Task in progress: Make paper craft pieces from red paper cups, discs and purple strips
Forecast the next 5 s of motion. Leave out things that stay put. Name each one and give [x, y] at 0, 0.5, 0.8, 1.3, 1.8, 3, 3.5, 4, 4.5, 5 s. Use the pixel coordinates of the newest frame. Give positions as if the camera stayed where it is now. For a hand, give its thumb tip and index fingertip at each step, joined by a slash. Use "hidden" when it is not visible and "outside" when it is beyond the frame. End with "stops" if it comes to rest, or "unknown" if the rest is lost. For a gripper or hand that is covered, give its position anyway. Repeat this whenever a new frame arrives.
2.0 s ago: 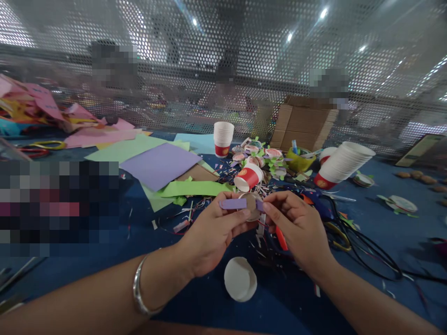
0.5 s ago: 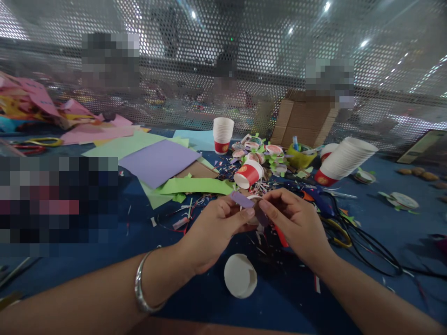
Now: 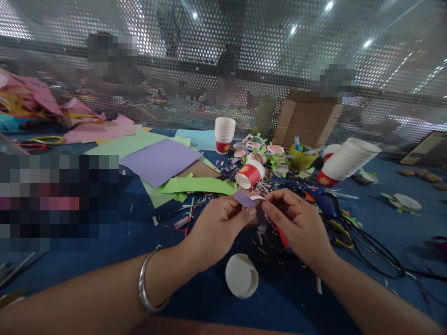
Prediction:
purple paper strip with brown cardboard disc: [256, 207] [256, 206] [256, 206] [251, 204] [249, 193] [236, 186] [238, 189] [238, 187] [238, 189] [241, 192]
small white paper cup base: [256, 207] [253, 207] [253, 208] [249, 207] [249, 197] [235, 186] [237, 189] [237, 187] [238, 189] [240, 191]
left hand: [262, 209]/[267, 213] [264, 210]/[259, 199] [266, 208]/[265, 207] [261, 200]/[262, 199] [254, 195]/[253, 190] [239, 183]/[238, 185] [241, 185]/[241, 188] [242, 186]/[240, 185] [245, 187]/[239, 184] [246, 192]/[240, 184]
right hand: [264, 204]/[265, 207] [263, 203]/[264, 208] [264, 202]/[266, 209] [261, 204]/[264, 203] [261, 207]/[264, 203] [270, 225]/[272, 231] [281, 211]/[284, 216] [291, 216]/[297, 223] [292, 252]/[289, 256] [297, 254]/[293, 256]

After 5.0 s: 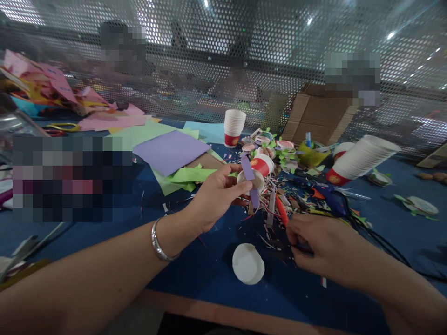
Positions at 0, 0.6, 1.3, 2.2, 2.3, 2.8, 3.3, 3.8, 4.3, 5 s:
purple paper strip with brown cardboard disc: [251, 182] [254, 187] [254, 187] [279, 211] [282, 209] [275, 209] [263, 227] stops
small white paper cup base: [249, 182] [253, 188] [254, 188] [262, 200] [257, 194] [259, 183] [255, 192] [260, 205] [262, 209] [258, 208]
small dark metal snips: hidden hidden [297, 224] [311, 187] [316, 187] [306, 198] [299, 197] [294, 207] stops
left hand: [256, 182]/[249, 175] [261, 188]/[254, 177] [261, 189]/[255, 179] [261, 192]/[265, 189] [254, 185]/[261, 185] [247, 174]/[256, 169] [255, 180]/[259, 185] [264, 191]/[260, 203] [268, 196]/[261, 207] [260, 187]/[259, 204]
right hand: [303, 247]/[299, 249] [298, 237]/[306, 242] [294, 228]/[302, 239] [296, 195]/[300, 205] [298, 195]/[304, 204] [287, 197]/[289, 199] [290, 199]/[294, 193] [283, 209]/[285, 209] [283, 210]/[284, 214] [286, 210]/[286, 218]

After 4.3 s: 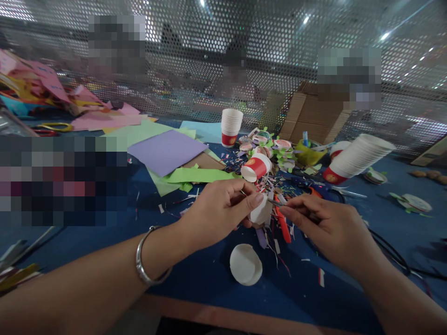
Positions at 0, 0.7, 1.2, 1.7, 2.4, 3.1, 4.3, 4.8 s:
small white paper cup base: [260, 209] [256, 208] [258, 207] [261, 210] [260, 210] [258, 204] [260, 193] [265, 198]
small dark metal snips: [292, 207] [289, 209] [291, 205] [292, 207] [293, 207] [299, 203] [277, 209] [277, 212]
left hand: [266, 196]/[259, 207] [258, 187]/[256, 204] [260, 185]/[262, 198] [260, 187]/[262, 190] [261, 186]/[262, 190] [258, 182]/[260, 186] [260, 189]/[268, 175] [262, 196]/[275, 178]
right hand: [280, 210]/[282, 214] [283, 210]/[284, 218] [282, 207]/[282, 210] [283, 209]/[284, 210] [284, 210]/[286, 209] [286, 206]/[287, 206] [275, 208]/[273, 223] [273, 213]/[271, 227]

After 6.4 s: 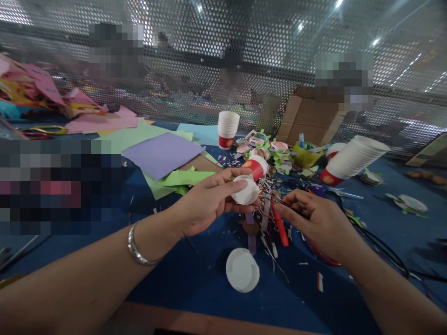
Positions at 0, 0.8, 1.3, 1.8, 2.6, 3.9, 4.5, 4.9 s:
purple paper strip with brown cardboard disc: [251, 226] [251, 226] [245, 222] [242, 225] [256, 199] [252, 226] [248, 217] [242, 209]
small white paper cup base: [245, 190] [236, 182] [233, 182] [227, 180] [244, 198] [252, 225] [249, 218] [241, 208]
small dark metal snips: [288, 206] [286, 218] hidden hidden hidden hidden hidden hidden
left hand: [247, 182]/[253, 174] [230, 172]/[235, 168] [230, 172]/[232, 168] [230, 173]/[231, 168] [248, 185]/[245, 180] [262, 224]/[266, 206] [259, 213]/[261, 200] [250, 205]/[254, 193]
right hand: [273, 206]/[283, 213] [275, 216]/[284, 215] [257, 210]/[251, 199] [262, 201]/[258, 197] [282, 186]/[285, 184] [269, 206]/[271, 202] [270, 203]/[272, 197] [264, 222]/[263, 224]

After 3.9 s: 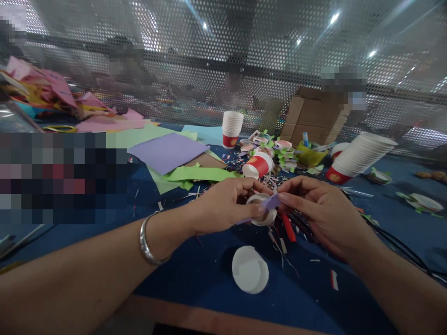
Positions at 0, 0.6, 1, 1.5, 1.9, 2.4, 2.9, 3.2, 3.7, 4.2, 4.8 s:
purple paper strip with brown cardboard disc: [261, 209] [256, 203] [249, 197] [239, 179] [241, 185] [241, 193] [237, 203] [236, 215] stops
small white paper cup base: [261, 209] [257, 203] [248, 195] [240, 178] [243, 186] [241, 194] [235, 204] [231, 207] stops
wide white paper cup base: [250, 270] [250, 270] [250, 270] [251, 269] [250, 257] stops
left hand: [271, 213]/[273, 197] [267, 202]/[268, 191] [256, 196]/[260, 185] [247, 173]/[240, 167] [247, 179]/[242, 172] [246, 184]/[238, 177] [242, 200]/[231, 195] [227, 174]/[222, 177] [227, 154]/[224, 165] [262, 178]/[255, 184] [266, 187]/[256, 196]
right hand: [277, 195]/[278, 192] [278, 193]/[280, 188] [272, 212]/[271, 214] [264, 301]/[261, 276] [268, 269]/[262, 274] [283, 209]/[280, 209] [283, 210]/[275, 208] [282, 211]/[274, 209] [286, 203]/[279, 201] [284, 203]/[277, 201] [256, 209]/[250, 187]

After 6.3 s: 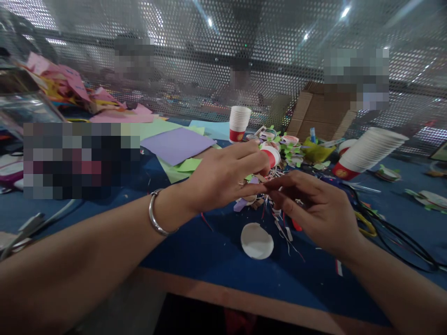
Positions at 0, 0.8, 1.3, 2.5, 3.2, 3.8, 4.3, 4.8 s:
purple paper strip with brown cardboard disc: [247, 198] [247, 198] [247, 198] [247, 198] [247, 198] [247, 198] [247, 185] [251, 177]
small white paper cup base: [241, 193] [241, 193] [241, 193] [241, 193] [241, 193] [241, 193] [244, 185] [249, 177]
left hand: [270, 186]/[264, 176] [272, 193]/[264, 182] [251, 155]/[250, 157] [278, 179]/[273, 183] [245, 164]/[243, 166] [240, 183]/[234, 187] [236, 175]/[234, 179] [244, 174]/[239, 169]
right hand: [273, 194]/[264, 190] [274, 189]/[275, 196] [303, 167]/[302, 180] [281, 187]/[281, 202] [303, 168]/[292, 173] [300, 181]/[301, 185] [292, 206]/[305, 216] [302, 212]/[318, 223]

